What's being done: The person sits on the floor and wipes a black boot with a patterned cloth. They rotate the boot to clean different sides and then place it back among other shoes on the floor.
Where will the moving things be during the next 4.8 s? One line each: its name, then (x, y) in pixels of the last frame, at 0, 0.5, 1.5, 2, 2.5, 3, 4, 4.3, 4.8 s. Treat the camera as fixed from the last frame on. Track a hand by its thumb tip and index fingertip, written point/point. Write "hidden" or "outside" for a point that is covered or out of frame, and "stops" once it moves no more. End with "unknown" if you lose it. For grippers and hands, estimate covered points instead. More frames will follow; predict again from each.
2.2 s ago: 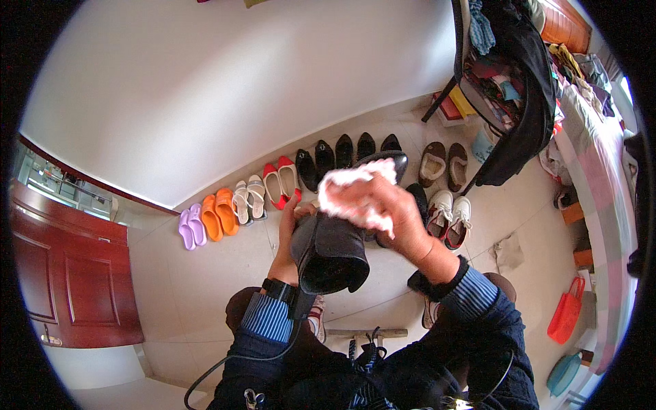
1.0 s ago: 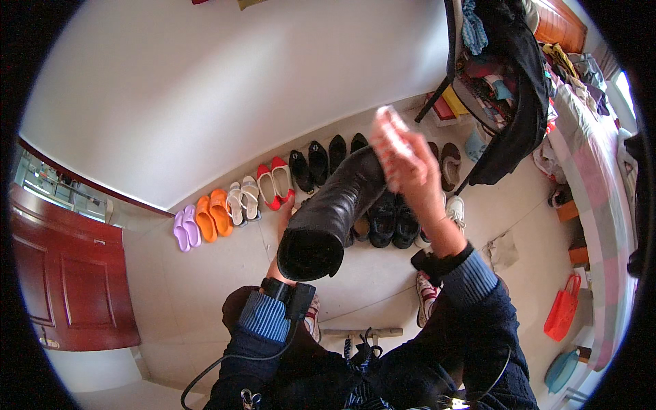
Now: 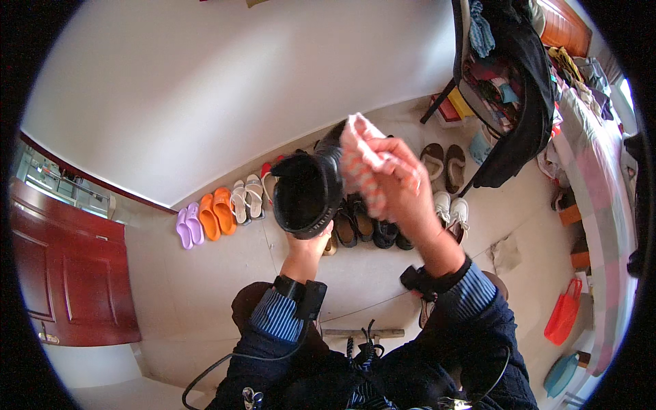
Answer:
black leather ankle boot: (313, 181) (330, 188) (419, 146) (409, 157) stops
black leather ankle boot: (387, 153) (387, 153) (387, 153) (387, 153) (387, 153) (385, 153) (343, 148) (325, 163) (293, 168)
pink and white patterned cloth: (364, 164) (366, 245) (436, 190) (433, 190) (434, 186) (403, 188) (399, 201) (380, 232) (375, 210)
left hand: (291, 196)/(307, 184) (271, 198)/(295, 201) (294, 175)/(312, 185) (301, 185)/(312, 196) (309, 186)/(320, 195) (316, 194)/(324, 202) (311, 183)/(318, 181) (297, 177)/(308, 173) (250, 176)/(263, 180)
right hand: (376, 161)/(365, 152) (354, 222)/(351, 254) (438, 163)/(424, 179) (434, 167)/(433, 173) (429, 166)/(432, 170) (395, 169)/(400, 182) (398, 165)/(374, 192) (382, 193)/(354, 219) (385, 170)/(362, 186)

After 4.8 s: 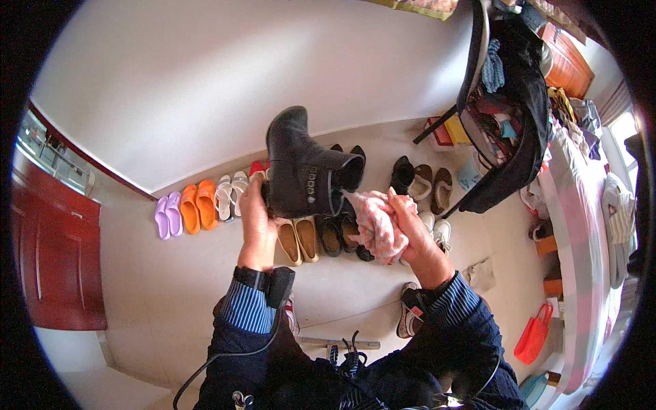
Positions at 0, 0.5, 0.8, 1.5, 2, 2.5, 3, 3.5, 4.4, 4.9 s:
black leather ankle boot: (303, 172) (339, 214) (358, 232) (365, 240) (352, 228) (356, 225) (354, 216) (357, 227) (358, 221) (361, 234)
pink and white patterned cloth: (377, 224) (422, 184) (417, 182) (388, 182) (370, 179) (398, 174) (412, 164) (382, 180) (416, 164) (387, 184)
left hand: (254, 174)/(267, 180) (291, 190)/(301, 205) (316, 202)/(322, 218) (335, 218)/(336, 226) (319, 235)/(322, 210) (326, 238)/(324, 215) (326, 230)/(320, 212) (327, 235)/(323, 215) (324, 234)/(321, 215) (324, 233)/(324, 219)
right hand: (391, 187)/(366, 199) (441, 163)/(429, 159) (433, 161)/(420, 154) (385, 184)/(403, 151) (373, 208)/(372, 175) (414, 172)/(407, 175) (424, 168)/(416, 164) (386, 199)/(389, 164) (420, 173)/(420, 167) (393, 188)/(399, 174)

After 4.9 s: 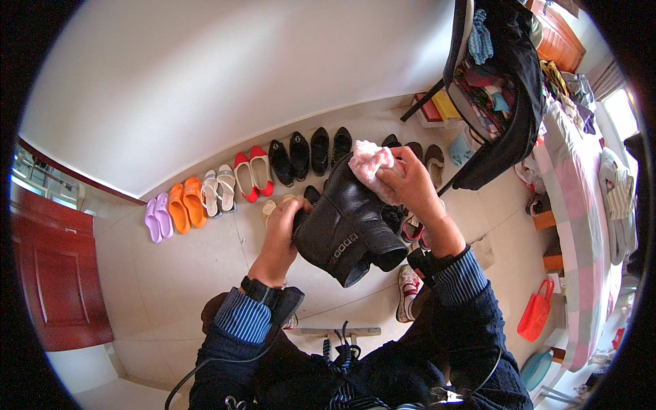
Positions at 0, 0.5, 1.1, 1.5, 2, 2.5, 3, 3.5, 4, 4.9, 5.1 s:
black leather ankle boot: (345, 223) (344, 215) (346, 228) (351, 232) (351, 228) (347, 228) (344, 231) (337, 235) (333, 219) (333, 221) (335, 224)
pink and white patterned cloth: (372, 167) (367, 173) (385, 152) (402, 147) (407, 149) (378, 155) (325, 225) (330, 226) (311, 279) (390, 167) (401, 150)
left hand: (309, 223)/(307, 209) (294, 193)/(305, 207) (300, 199)/(307, 215) (307, 203)/(312, 221) (305, 205)/(310, 220) (296, 198)/(308, 219) (294, 194)/(305, 211) (299, 189)/(305, 208) (294, 187)/(303, 207) (282, 183)/(298, 205) (282, 183)/(299, 205)
right hand: (379, 171)/(385, 155) (372, 190)/(377, 174) (388, 170)/(396, 147) (403, 156)/(404, 146) (407, 155)/(407, 150) (388, 180)/(386, 157) (353, 224)/(342, 209) (349, 225)/(338, 213) (331, 264)/(318, 256) (394, 173)/(396, 166) (399, 162)/(402, 151)

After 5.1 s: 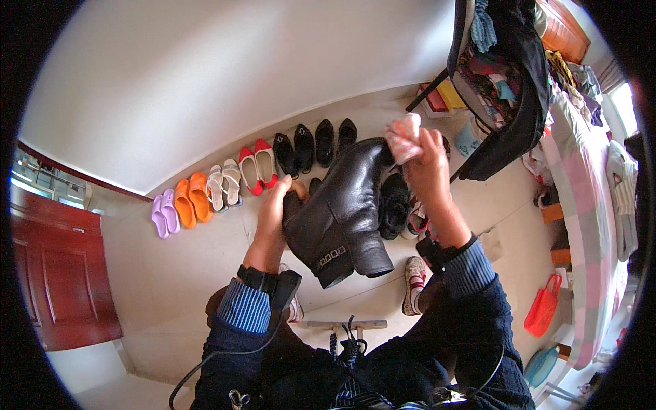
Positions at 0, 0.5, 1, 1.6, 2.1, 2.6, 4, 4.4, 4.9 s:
black leather ankle boot: (337, 215) (332, 210) (323, 200) (325, 200) (305, 182) (310, 171) (329, 182) (344, 188) (351, 196)
pink and white patterned cloth: (404, 139) (402, 142) (375, 210) (379, 163) (344, 175) (356, 150) (364, 152) (403, 130) (425, 136)
left hand: (283, 175)/(301, 197) (276, 176)/(293, 196) (277, 181)/(295, 188) (298, 193)/(305, 184) (307, 190)/(305, 175) (300, 192)/(314, 188) (291, 182)/(314, 169) (303, 185)/(320, 173) (298, 180)/(318, 183)
right hand: (402, 152)/(405, 141) (398, 157)/(395, 139) (377, 222)/(364, 193) (379, 178)/(375, 165) (350, 192)/(341, 170) (366, 170)/(371, 149) (379, 165)/(376, 146) (406, 145)/(410, 130) (423, 146)/(410, 122)

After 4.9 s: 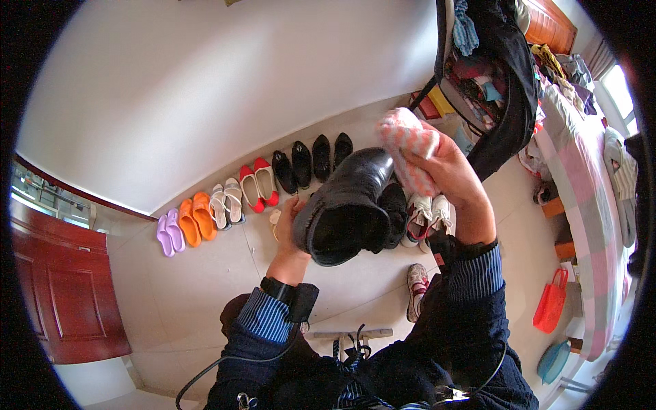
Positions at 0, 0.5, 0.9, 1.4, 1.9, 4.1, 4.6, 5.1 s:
black leather ankle boot: (345, 208) (326, 179) (321, 183) (302, 181) (292, 174) (317, 176) (313, 179) (331, 179)
pink and white patterned cloth: (407, 147) (398, 150) (391, 155) (340, 169) (348, 195) (299, 232) (334, 184) (311, 199)
left hand: (294, 196)/(313, 198) (294, 198)/(317, 193) (284, 199)/(311, 188) (287, 199)/(306, 192) (272, 196)/(290, 188) (282, 201)/(301, 199) (283, 198)/(301, 194) (282, 194)/(294, 206)
right hand: (405, 156)/(393, 134) (393, 143)/(389, 139) (388, 146)/(384, 143) (353, 182)/(351, 165) (360, 199)/(360, 182) (316, 220)/(315, 204) (338, 197)/(342, 175) (327, 205)/(314, 187)

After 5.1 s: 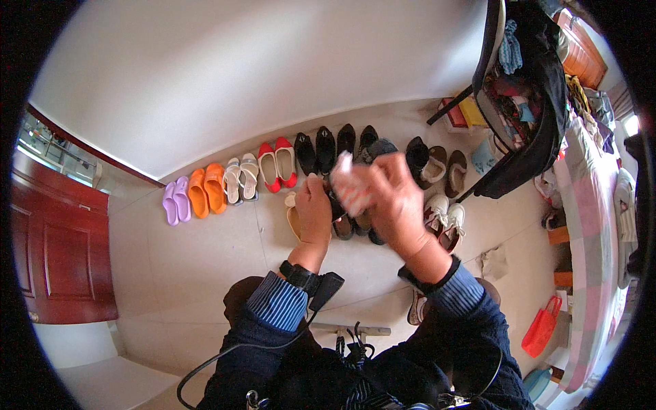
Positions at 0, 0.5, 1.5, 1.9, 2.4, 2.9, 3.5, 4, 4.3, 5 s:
black leather ankle boot: (367, 169) (356, 171) (374, 212) (348, 199) (350, 208) (356, 215) (350, 203) (341, 186) (343, 185) (355, 180)
pink and white patterned cloth: (351, 186) (349, 194) (388, 176) (376, 250) (376, 209) (383, 217) (388, 232) (382, 240) (392, 165) (412, 165)
left hand: (314, 176)/(323, 190) (308, 168)/(323, 189) (342, 196)/(342, 204) (312, 173)/(315, 183) (315, 176)/(319, 187) (322, 178)/(326, 189) (313, 173)/(318, 185) (285, 165)/(293, 176) (290, 171)/(302, 181) (311, 185)/(331, 185)
right hand: (365, 195)/(357, 174) (367, 201)/(363, 186) (396, 187)/(389, 170) (392, 240)/(372, 238) (391, 207)/(379, 197) (392, 215)/(378, 207) (400, 225)/(385, 220) (399, 232)/(382, 227) (401, 181)/(397, 161) (407, 160)/(418, 152)

